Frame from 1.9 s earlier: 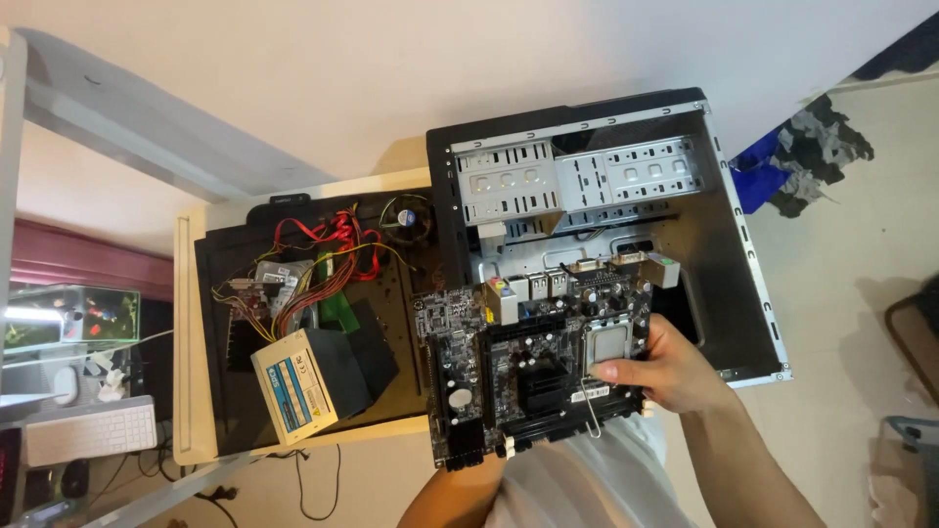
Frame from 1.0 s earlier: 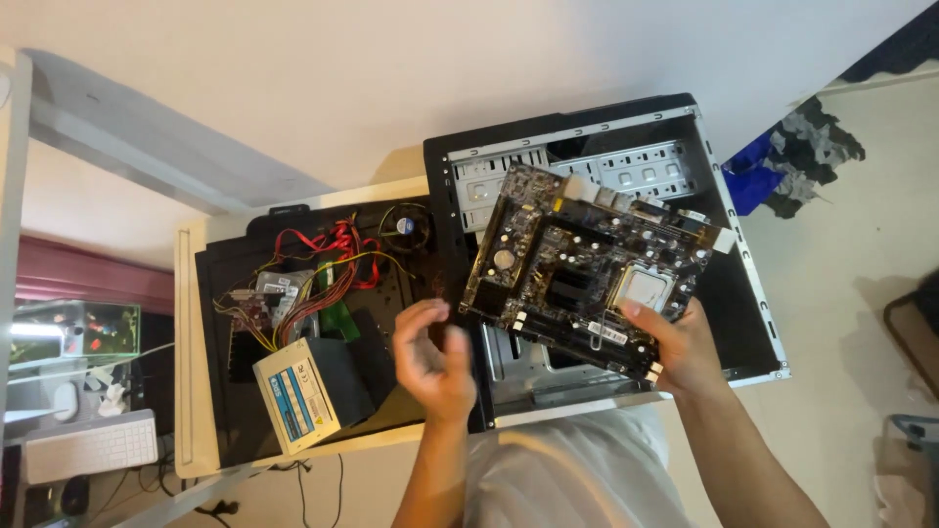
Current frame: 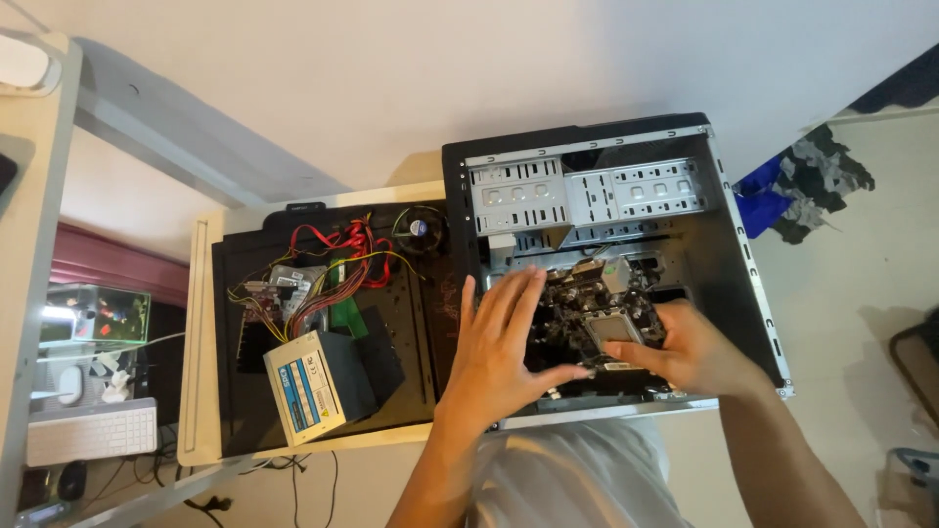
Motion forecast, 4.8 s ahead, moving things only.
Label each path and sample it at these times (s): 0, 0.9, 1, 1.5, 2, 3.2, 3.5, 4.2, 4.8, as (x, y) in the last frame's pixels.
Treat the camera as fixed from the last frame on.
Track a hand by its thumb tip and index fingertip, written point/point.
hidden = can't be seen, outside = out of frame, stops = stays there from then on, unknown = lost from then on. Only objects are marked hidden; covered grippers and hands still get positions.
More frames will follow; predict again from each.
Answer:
black motherboard: (575, 326) (597, 382) (594, 377) (595, 328) (576, 317) (617, 317) (607, 309) (602, 291) (593, 287)
left hand: (588, 374)/(542, 270) (541, 358)/(603, 345) (548, 368)/(585, 342) (512, 364)/(530, 381) (502, 371)/(505, 393) (564, 332)/(562, 321) (561, 326)/(560, 332) (564, 325)/(562, 343) (566, 324)/(551, 364)
right hand: (605, 346)/(614, 352) (617, 340)/(595, 319) (598, 348)/(563, 294) (593, 289)/(598, 196) (668, 272)/(653, 257) (714, 268)/(689, 260) (688, 278)/(711, 236) (610, 332)/(704, 238) (591, 326)/(688, 230)

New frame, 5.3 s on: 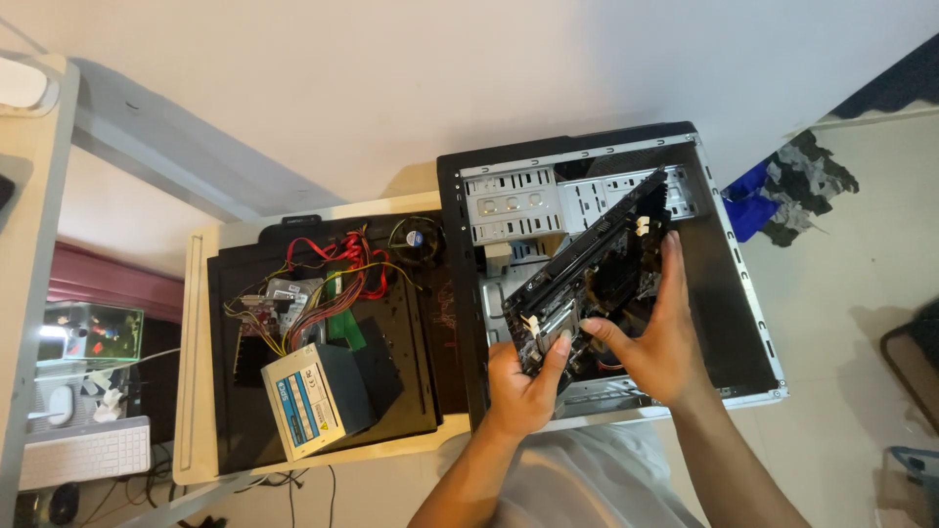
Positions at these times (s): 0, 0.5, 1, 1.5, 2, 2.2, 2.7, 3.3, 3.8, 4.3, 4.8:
left hand: (567, 329)/(549, 375) (561, 329)/(553, 361) (555, 328)/(548, 364) (550, 329)/(541, 365) (549, 328)/(540, 371) (545, 328)/(538, 369) (546, 327)/(535, 370) (549, 329)/(539, 371) (545, 329)/(537, 372) stops
right hand: (586, 322)/(671, 233) (604, 331)/(679, 237) (592, 331)/(673, 233) (590, 335)/(671, 239) (583, 327)/(666, 234) (587, 330)/(672, 232) (586, 335)/(674, 231) (620, 329)/(683, 229) (600, 332)/(687, 226) (581, 316)/(668, 230) (577, 311)/(655, 230)

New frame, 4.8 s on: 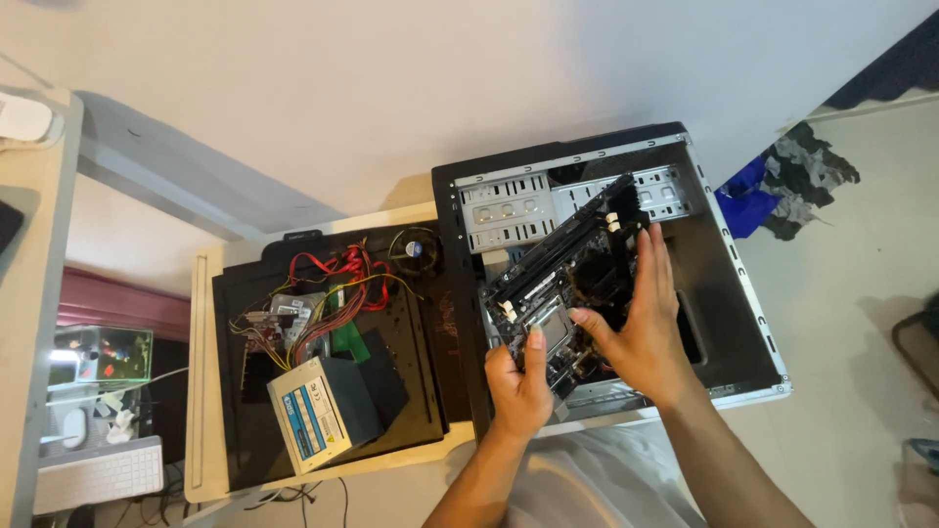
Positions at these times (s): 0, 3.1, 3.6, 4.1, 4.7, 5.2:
black motherboard: (575, 287) (591, 296) stops

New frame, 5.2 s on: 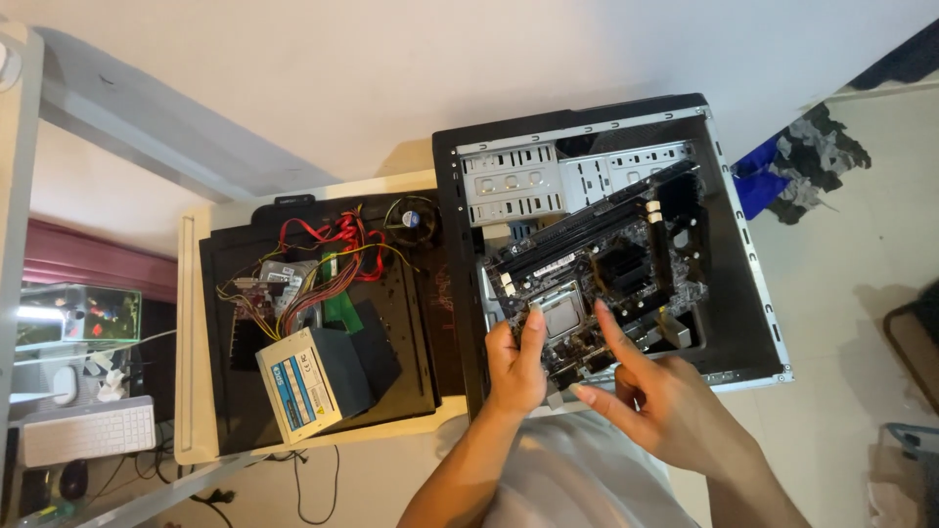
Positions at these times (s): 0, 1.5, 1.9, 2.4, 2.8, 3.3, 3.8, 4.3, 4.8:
black motherboard: (599, 276) (619, 279) (613, 276) (591, 271) (595, 282) (610, 300) (617, 308) (616, 312) (625, 328)
left hand: (538, 314)/(528, 357) (549, 347)/(538, 387) (546, 337)/(530, 381) (525, 315)/(511, 360) (520, 313)/(515, 353) (516, 321)/(507, 352) (519, 323)/(508, 354) (514, 324)/(504, 351) (528, 334)/(517, 358)
right hand: (584, 398)/(595, 306) (594, 423)/(602, 329) (589, 416)/(594, 325) (596, 418)/(595, 312) (678, 374)/(669, 305) (768, 279)/(706, 265) (741, 298)/(702, 298) (721, 284)/(712, 309) (719, 270)/(704, 279)

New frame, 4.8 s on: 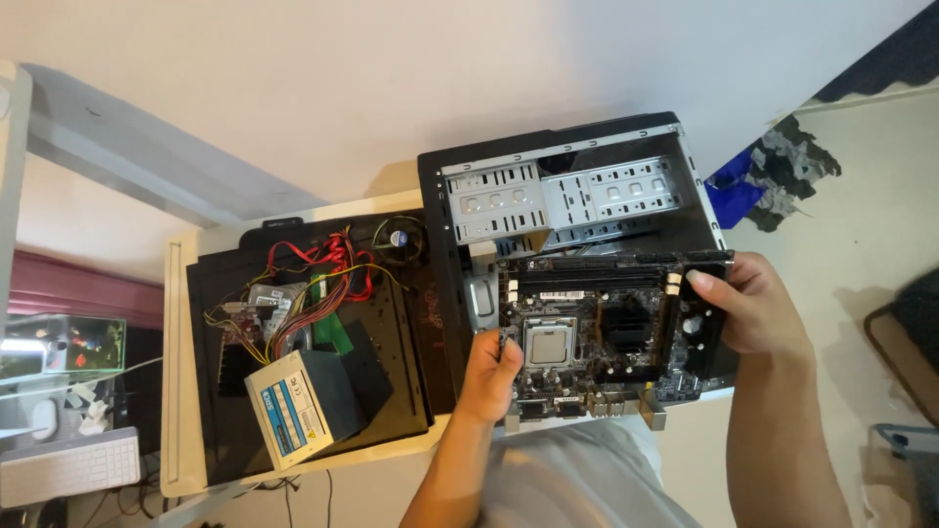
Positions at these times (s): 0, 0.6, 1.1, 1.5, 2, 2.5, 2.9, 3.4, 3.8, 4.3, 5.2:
black motherboard: (609, 337) (608, 338) (609, 315) (605, 321) (590, 290) (538, 302) (553, 329) (561, 349) (540, 343) (537, 345) (544, 349)
left hand: (515, 347)/(506, 372) (486, 335)/(522, 328) (457, 324)/(519, 312) (522, 374)/(463, 324) (462, 326)/(521, 292) (494, 316)/(506, 305) (466, 322)/(483, 314) (475, 337)/(498, 329) (453, 338)/(470, 328) (437, 347)/(463, 332) (453, 367)/(470, 360)
right hand: (696, 278)/(683, 287) (693, 276)/(684, 278) (704, 267)/(685, 259) (700, 275)/(679, 263) (694, 257)/(664, 257) (647, 307)/(631, 293) (676, 276)/(643, 262) (654, 273)/(643, 251) (630, 258)/(617, 236) (620, 250)/(604, 229) (629, 244)/(620, 239)

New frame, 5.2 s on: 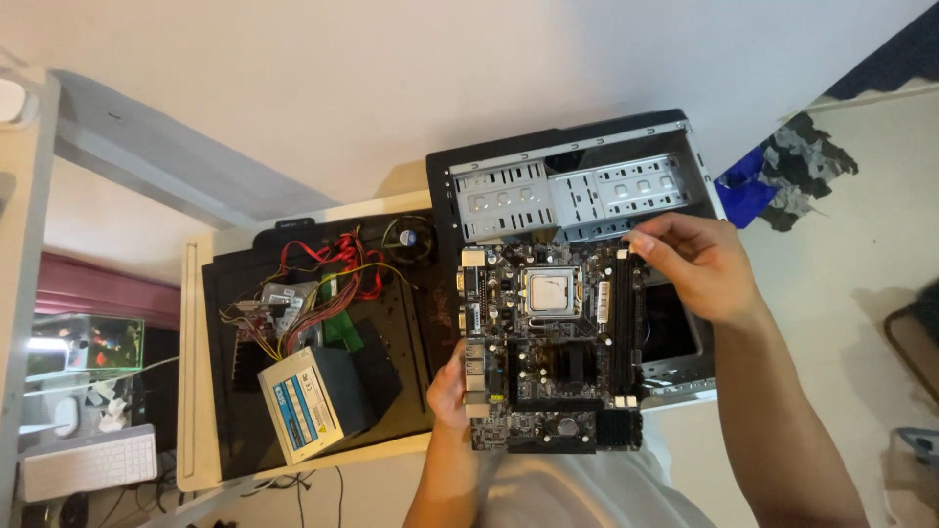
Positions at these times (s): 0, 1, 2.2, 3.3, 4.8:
black motherboard: (552, 346) (530, 319) (531, 320) (555, 338) (533, 323)
left hand: (461, 364)/(478, 357) (445, 339)/(461, 346) (459, 340)/(458, 346) (482, 364)/(483, 368) (462, 365)/(466, 357)
right hand: (636, 241)/(627, 237) (657, 263)/(662, 310) (633, 298)/(618, 324) (658, 243)/(637, 233) (646, 278)/(618, 277)

